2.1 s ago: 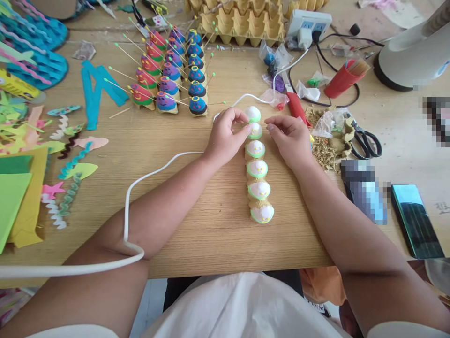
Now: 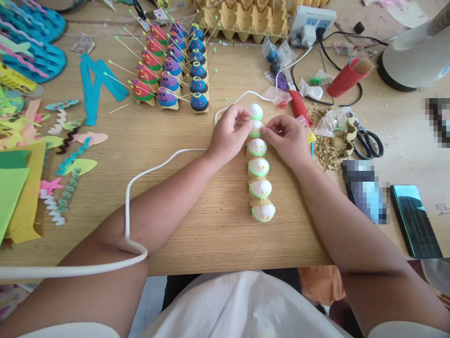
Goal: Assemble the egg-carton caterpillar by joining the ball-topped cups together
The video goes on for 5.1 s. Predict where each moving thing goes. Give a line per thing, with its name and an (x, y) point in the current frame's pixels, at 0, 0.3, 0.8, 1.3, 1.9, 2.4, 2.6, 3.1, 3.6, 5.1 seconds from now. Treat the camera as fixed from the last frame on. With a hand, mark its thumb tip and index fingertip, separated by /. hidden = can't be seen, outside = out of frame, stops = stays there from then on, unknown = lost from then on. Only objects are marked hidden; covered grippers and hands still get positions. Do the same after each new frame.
left hand: (254, 119)/(250, 117) (254, 119)/(250, 117) (244, 107)/(244, 109) (247, 110)/(246, 110) (246, 110)/(248, 112) (246, 100)/(245, 100) (243, 97)/(243, 97) (247, 101)/(248, 103) (257, 107)/(257, 110) (262, 112)/(261, 109)
right hand: (254, 125)/(266, 131) (255, 127)/(265, 132) (268, 121)/(270, 112) (280, 112)/(278, 131) (279, 114)/(278, 127) (276, 112)/(276, 127) unknown

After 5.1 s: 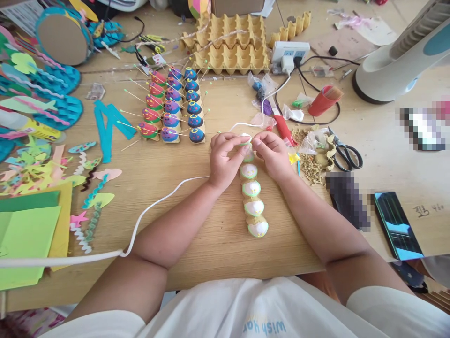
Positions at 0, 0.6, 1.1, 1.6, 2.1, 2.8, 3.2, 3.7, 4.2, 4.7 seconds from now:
right hand: (253, 138)/(255, 145) (252, 139)/(254, 150) (254, 136)/(253, 146) (252, 138)/(252, 150) (250, 142)/(251, 149) (254, 138)/(253, 152) (255, 140)/(253, 151) (251, 142)/(251, 153) (252, 141)/(252, 154) (252, 141)/(252, 150)

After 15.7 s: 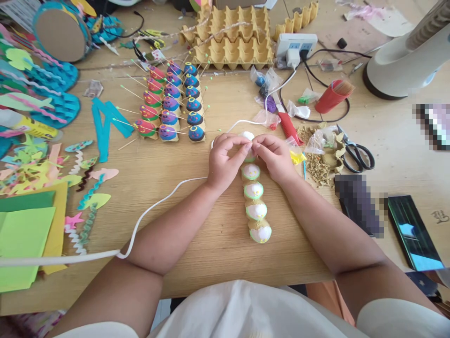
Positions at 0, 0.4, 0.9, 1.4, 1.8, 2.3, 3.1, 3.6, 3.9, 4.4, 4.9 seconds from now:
tiny yellow clay piece: (252, 143) (252, 142) (251, 140) (243, 138) (244, 140) stops
left hand: (251, 142)/(249, 146) (250, 142)/(249, 144) (247, 139)/(248, 141) (237, 139)/(243, 138) (240, 141)/(242, 142) stops
right hand: (249, 141)/(252, 150) (249, 140)/(252, 151) (253, 136)/(253, 148) (259, 135)/(250, 127) (256, 136)/(250, 128) (257, 135)/(250, 130) stops

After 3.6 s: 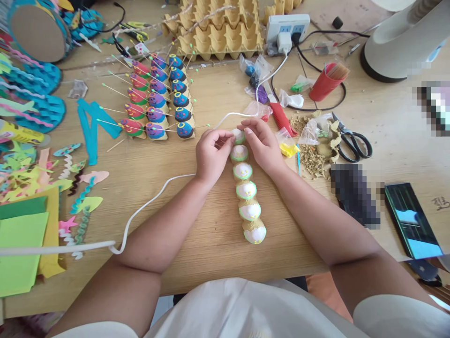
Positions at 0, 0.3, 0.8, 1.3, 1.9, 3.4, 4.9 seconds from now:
left hand: (233, 135)/(232, 137) (231, 135)/(232, 136) (231, 134)/(232, 136) (231, 136)/(232, 138) (231, 139)/(232, 138) (233, 134)/(229, 138) (227, 128)/(229, 134)
right hand: (244, 127)/(238, 124) (244, 128)/(238, 125) (244, 128)/(238, 125) (245, 127)/(238, 125) (244, 129)/(239, 126) (244, 128)/(238, 133) (256, 122)/(252, 133)

